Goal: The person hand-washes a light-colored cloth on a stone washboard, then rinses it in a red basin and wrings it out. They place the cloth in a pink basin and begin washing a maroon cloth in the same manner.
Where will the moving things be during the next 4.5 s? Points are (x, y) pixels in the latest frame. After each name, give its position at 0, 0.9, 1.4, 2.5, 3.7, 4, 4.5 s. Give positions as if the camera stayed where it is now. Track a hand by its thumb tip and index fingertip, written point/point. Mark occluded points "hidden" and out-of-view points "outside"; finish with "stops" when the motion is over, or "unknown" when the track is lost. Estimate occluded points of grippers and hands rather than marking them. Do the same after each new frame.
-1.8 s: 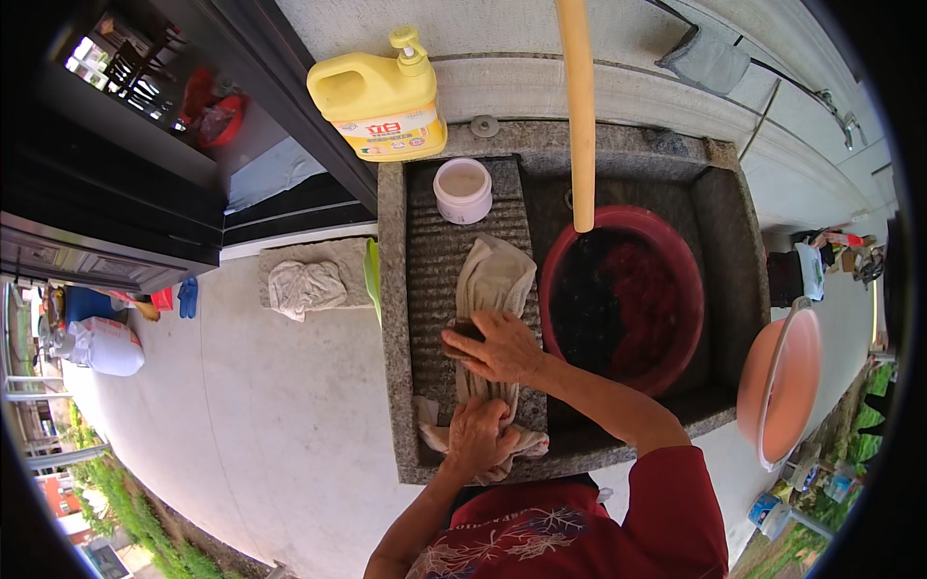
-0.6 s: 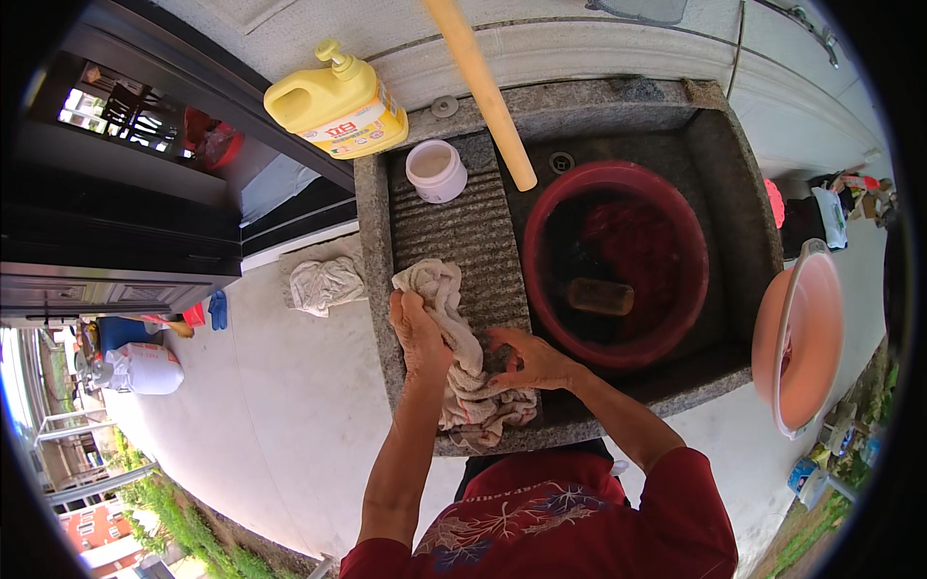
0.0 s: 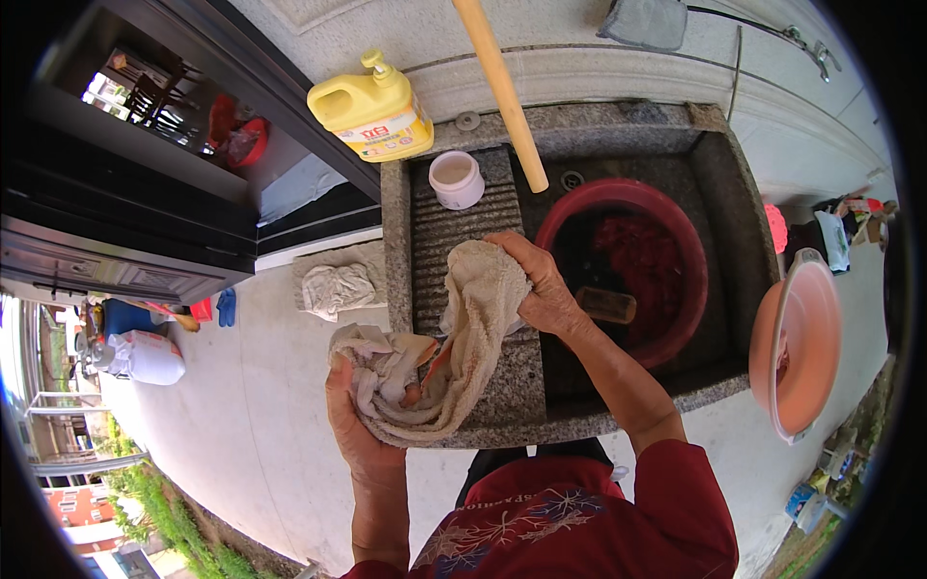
beige cloth with red stripes: (446, 355) (484, 328) (477, 326) (487, 313) (481, 315) (484, 329) (487, 316)
left hand: (327, 360)/(366, 340) (476, 411)/(468, 398) (467, 370)/(453, 368) (477, 371)/(464, 367) (495, 414)/(492, 389) (511, 401)/(509, 381) (487, 376)/(470, 350)
right hand: (479, 295)/(479, 246) (467, 246)/(468, 237) (474, 248)/(469, 231) (459, 178)/(455, 168) (506, 227)/(500, 221) (491, 303)/(486, 298) (497, 339)/(491, 325)

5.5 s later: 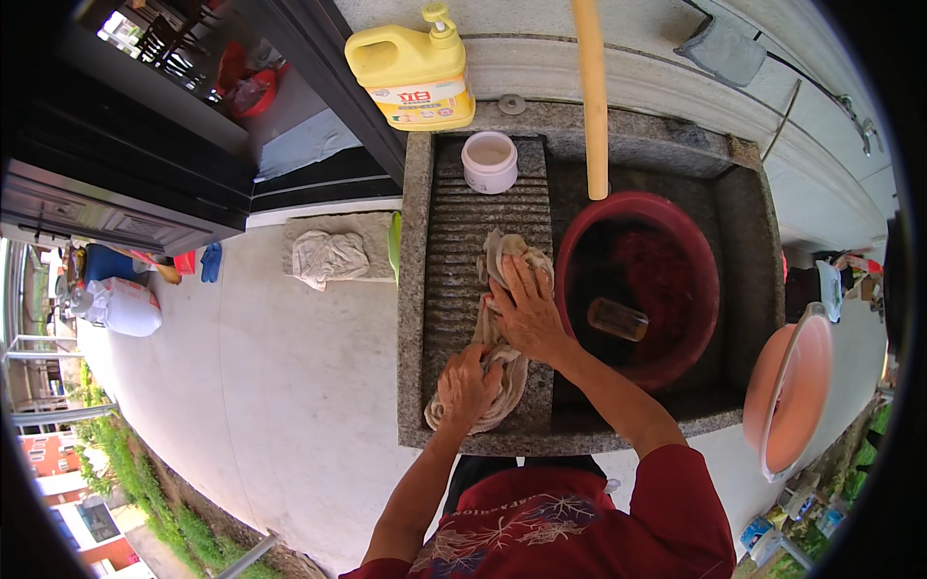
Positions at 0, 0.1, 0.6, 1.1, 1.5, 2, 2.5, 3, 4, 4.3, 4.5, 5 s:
beige cloth with red stripes: (495, 333) (495, 330) (505, 331) (503, 324) (512, 300) (510, 311) (508, 298) (507, 303) (514, 328) (508, 295) (509, 325) (492, 325)
wooden scrub brush: (618, 320) (618, 320) (618, 320) (618, 320) (618, 320) (607, 318) (514, 330) (472, 341) (488, 279) (485, 316) (507, 282) (508, 277)
left hand: (498, 366)/(487, 352) (497, 363)/(486, 351) (501, 360)/(489, 354) (487, 361)/(478, 352) (488, 374)/(479, 347) (482, 379)/(473, 352) (497, 404)/(500, 380) (513, 411)/(517, 388) (514, 401)/(522, 375) (510, 393)/(514, 374) (517, 388)/(514, 378) (460, 368)/(455, 369)
right hand: (504, 301)/(502, 279) (490, 333)/(480, 316) (471, 280)/(466, 275) (517, 272)/(520, 242) (518, 352)/(512, 323) (605, 336)/(602, 302) (512, 329)/(504, 300) (483, 336)/(466, 312) (494, 295)/(473, 267) (484, 333)/(471, 301) (507, 298)/(495, 264) (500, 294)/(496, 262)

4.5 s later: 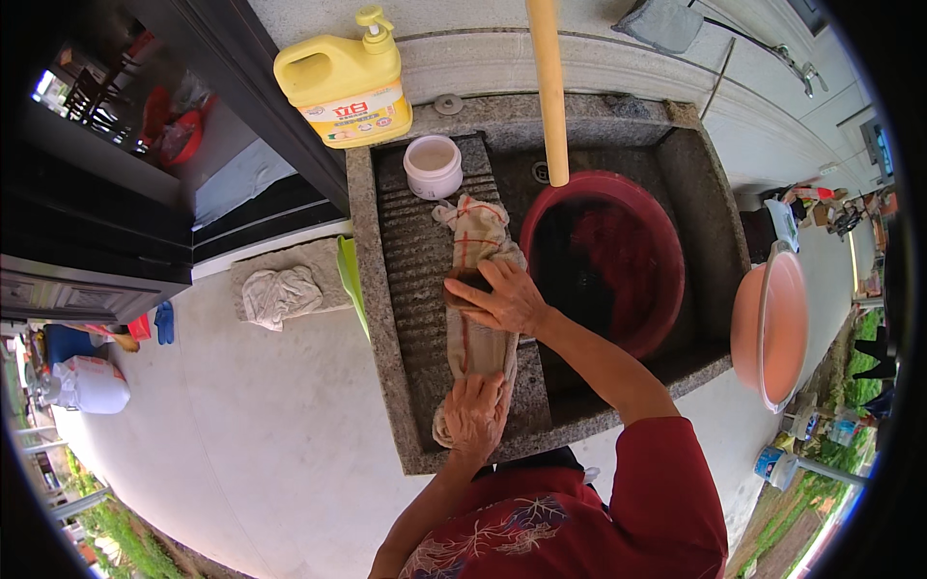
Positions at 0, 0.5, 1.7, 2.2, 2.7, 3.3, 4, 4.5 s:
beige cloth with red stripes: (479, 330) (463, 334) (475, 305) (456, 320) (457, 346) (474, 343) (479, 342) (475, 333)
wooden scrub brush: (471, 288) (471, 283) (516, 225) (462, 363) (457, 343) (462, 239) (501, 210) (500, 202)
left hand: (504, 390)/(498, 382) (441, 385)/(436, 387) (474, 369)/(464, 355) (488, 411)/(481, 414) (506, 418)/(495, 422) (511, 413)/(498, 421) (517, 416)/(500, 421) (473, 364)/(455, 337)
right hand: (470, 304)/(453, 272) (463, 302)/(453, 270) (499, 212)/(495, 193) (451, 365)/(434, 338) (452, 337)/(434, 311) (442, 269)/(437, 238) (463, 235)/(465, 206) (478, 216)/(485, 191)

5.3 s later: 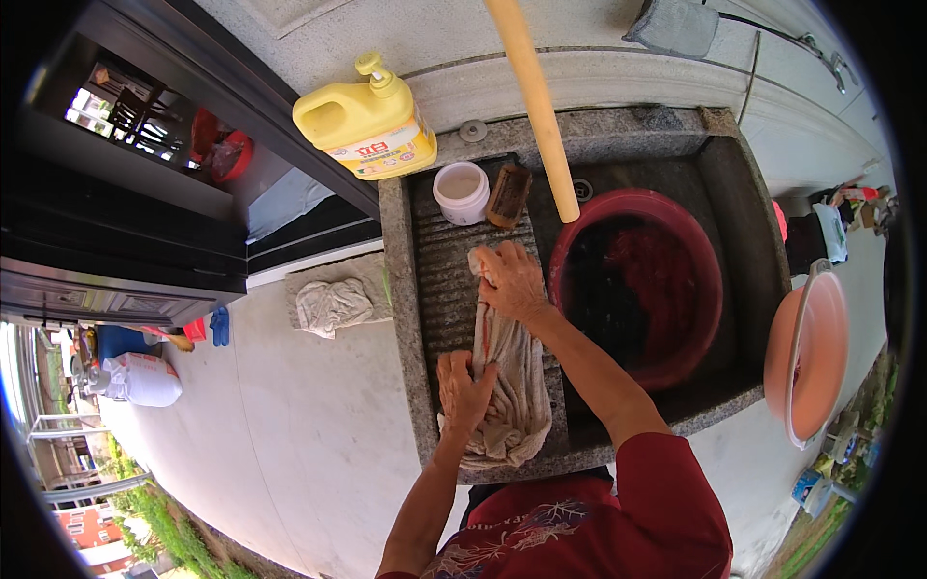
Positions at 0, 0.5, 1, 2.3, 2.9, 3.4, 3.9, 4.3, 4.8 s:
beige cloth with red stripes: (510, 365) (522, 375) (518, 372) (499, 396) (496, 382) (486, 396) (478, 395) (486, 393) (489, 391)
left hand: (507, 376)/(475, 357) (533, 391)/(485, 346) (532, 377)/(487, 341) (503, 363)/(491, 355) (503, 316)/(496, 327) (498, 331)/(490, 339) (518, 351)/(507, 350) (507, 368)/(502, 371) (503, 354)/(494, 358)
right hand: (492, 280)/(486, 265) (472, 284)/(485, 283) (468, 284)/(481, 281) (513, 348)/(523, 352) (510, 321)/(517, 325) (504, 331)/(509, 332) (513, 345)/(521, 345) (513, 360)/(520, 361) (512, 353)/(518, 352)

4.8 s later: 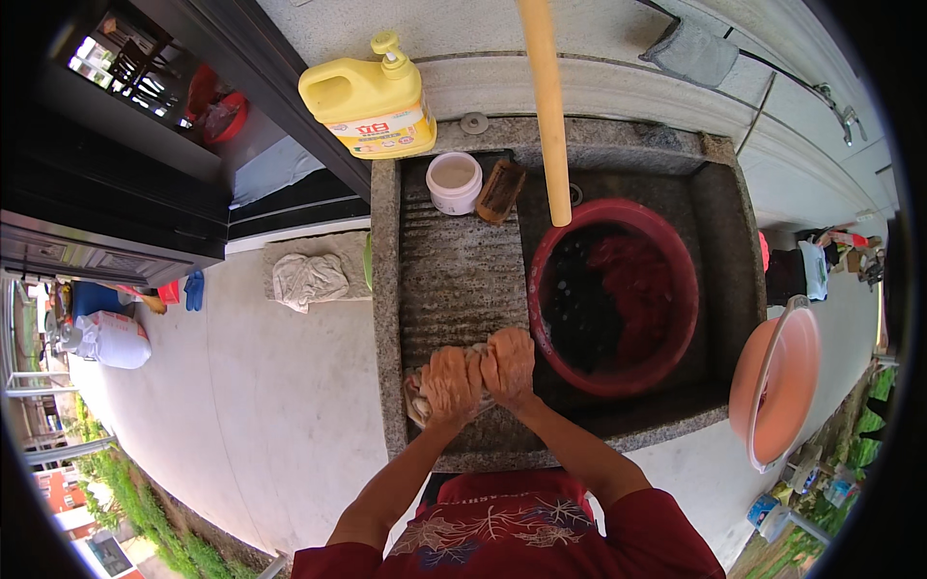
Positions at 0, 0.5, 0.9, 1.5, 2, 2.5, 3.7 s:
beige cloth with red stripes: (456, 382) (479, 358) (485, 376) (484, 363) (484, 362) (489, 342) (494, 363)
left hand: (472, 346)/(463, 350) (485, 363)/(438, 329) (494, 380)/(454, 331) (510, 400)/(450, 324) (508, 391)/(447, 321) (508, 380)/(443, 320) (501, 385)/(450, 317)
right hand: (482, 346)/(488, 346) (458, 267)/(473, 272) (434, 309)/(447, 312) (435, 277)/(447, 276) (441, 294)/(453, 293) outside (458, 281)/(463, 282)

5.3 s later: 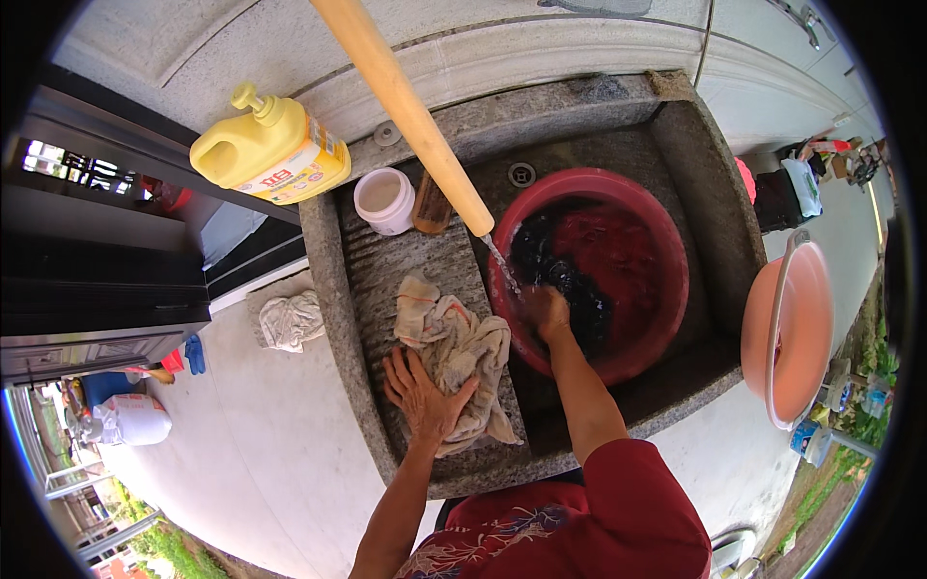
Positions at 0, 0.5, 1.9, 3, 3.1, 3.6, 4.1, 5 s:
beige cloth with red stripes: (456, 355) (456, 362) (458, 363) (451, 350) (454, 389) (444, 387) (447, 377) (442, 343)
left hand: (479, 382)/(409, 347) (481, 337)/(444, 300) (438, 289)/(427, 297) (444, 319)/(430, 319) (453, 382)/(438, 378) (436, 367)/(426, 375) (438, 360)/(432, 358) (408, 295)/(404, 309)
right hand: (543, 285)/(529, 288) (504, 304)/(473, 309) (451, 293)/(458, 294) (448, 321)/(453, 310) (459, 380)/(469, 378) (447, 361)/(459, 356) (449, 350)/(459, 346) (435, 305)/(445, 295)

